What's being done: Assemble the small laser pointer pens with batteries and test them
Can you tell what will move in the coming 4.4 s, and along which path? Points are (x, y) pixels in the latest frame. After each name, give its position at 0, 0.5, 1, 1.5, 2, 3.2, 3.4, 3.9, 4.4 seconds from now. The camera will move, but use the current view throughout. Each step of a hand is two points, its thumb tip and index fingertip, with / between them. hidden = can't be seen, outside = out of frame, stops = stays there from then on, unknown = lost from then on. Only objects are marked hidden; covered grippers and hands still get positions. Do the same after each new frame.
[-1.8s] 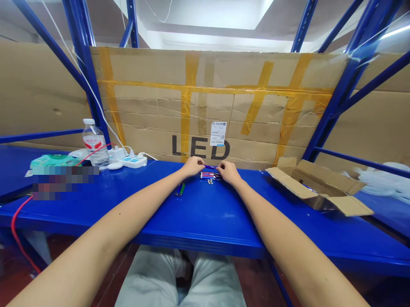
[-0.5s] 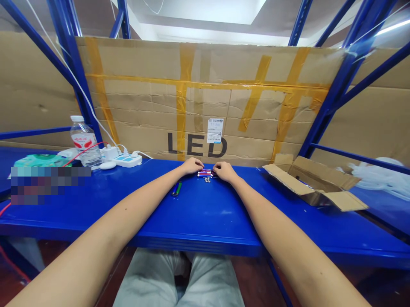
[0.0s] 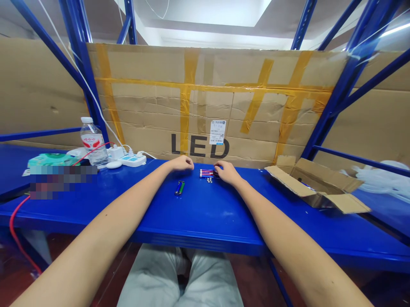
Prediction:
green laser pointer pen: (181, 188) (181, 190) (186, 190) (191, 189) hidden (219, 170) (218, 170) (217, 174) (216, 177)
left hand: (192, 170)/(193, 170) (181, 180)/(185, 178) (178, 177)/(179, 175) (171, 185)/(173, 179) (184, 182)/(185, 180) (206, 177)/(209, 179) (208, 179)/(208, 182) (199, 181)/(206, 182) (197, 183)/(202, 184)
right hand: (216, 166)/(212, 167) (186, 189)/(178, 187) (187, 188)/(185, 190) (192, 190)/(192, 190) (198, 191)/(197, 190) (222, 177)/(222, 176) (222, 177)/(221, 175) (219, 181)/(218, 178) (217, 185)/(217, 179)

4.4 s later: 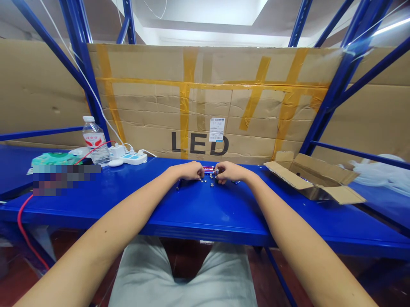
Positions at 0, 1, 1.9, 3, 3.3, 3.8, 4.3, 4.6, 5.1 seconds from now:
silver button battery: hidden hidden hidden hidden (212, 179) (215, 209) hidden hidden hidden
left hand: (198, 179)/(202, 180) (209, 169)/(213, 171) (201, 182)/(202, 182) (212, 170)/(215, 171) (204, 180)/(208, 181) (204, 182)/(206, 183) (222, 221)/(226, 219) (222, 210)/(223, 212) (200, 185)/(202, 188)

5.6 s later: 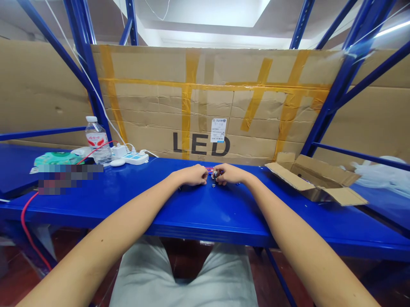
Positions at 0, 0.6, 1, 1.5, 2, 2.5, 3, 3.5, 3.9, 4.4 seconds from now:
green laser pointer pen: (216, 174) (216, 173) (218, 172) (217, 172) (214, 168) (214, 163) stops
silver button battery: (213, 185) (213, 185) (212, 179) (211, 172) (210, 165) (207, 163) (209, 161) hidden hidden hidden
left hand: (205, 183)/(204, 183) (213, 172)/(217, 174) (213, 186)/(215, 187) (210, 185)/(212, 187) (209, 167)/(211, 167) (205, 163)/(205, 166) (208, 162)/(208, 165) (211, 162)/(210, 165) stops
right hand: (219, 182)/(215, 178) (218, 181)/(213, 176) (219, 181)/(216, 177) (220, 180)/(218, 177) (215, 176)/(213, 174) (215, 167)/(209, 163) (215, 166)/(212, 164) stops

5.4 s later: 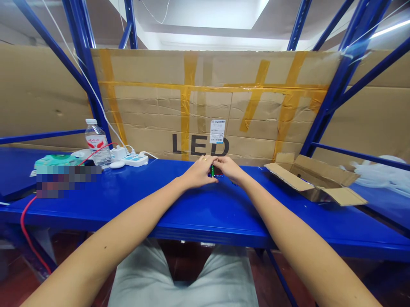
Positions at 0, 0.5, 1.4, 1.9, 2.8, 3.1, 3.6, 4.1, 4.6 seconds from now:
green laser pointer pen: (213, 171) (213, 171) (211, 165) (210, 164) (210, 161) stops
pen end cap with keychain clip: hidden (234, 183) (227, 177) (223, 174) (214, 172) (213, 172) (214, 168) (213, 163) (213, 161)
left hand: (217, 181)/(220, 161) (216, 180)/(216, 161) (213, 174)/(213, 154) (213, 173)/(212, 152) (212, 171)/(214, 152) (213, 172)/(215, 152) (211, 166)/(208, 152) (212, 164)/(211, 167) (213, 163)/(212, 166)
right hand: (209, 162)/(211, 165) (209, 160)/(211, 167) (229, 181)/(230, 177) (223, 175)/(228, 179) (213, 172)/(216, 172) (214, 173)/(217, 174) (215, 168)/(216, 169) (212, 163)/(217, 165) (212, 162)/(218, 163)

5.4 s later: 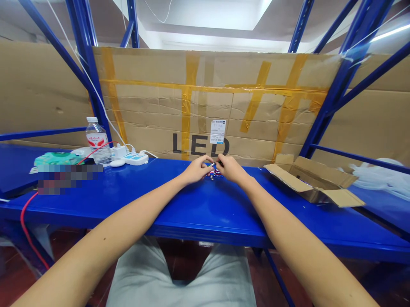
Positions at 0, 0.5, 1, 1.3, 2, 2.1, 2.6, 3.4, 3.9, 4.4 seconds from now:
pen end cap with keychain clip: (218, 162) (220, 163) (218, 172) hidden hidden hidden hidden hidden hidden hidden
left hand: (214, 168)/(215, 164) (210, 165)/(208, 162) (210, 162)/(212, 160) (200, 147)/(207, 154) (191, 143)/(205, 151) stops

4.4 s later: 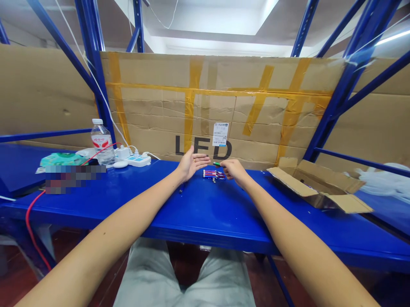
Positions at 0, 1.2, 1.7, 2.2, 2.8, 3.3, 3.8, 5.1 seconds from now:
left hand: (192, 145)/(207, 153) (192, 145)/(207, 154) (193, 145)/(207, 155) (193, 145)/(207, 155) (193, 145)/(208, 154) (212, 165)/(213, 161) (211, 166)/(213, 165) (207, 169)/(209, 169)
right hand: (220, 165)/(217, 167) (219, 164)/(219, 171) (221, 163)/(221, 169) (220, 164)/(227, 170) (219, 162)/(223, 170) (214, 163)/(219, 171) (219, 167)/(222, 162) (219, 169)/(214, 170)

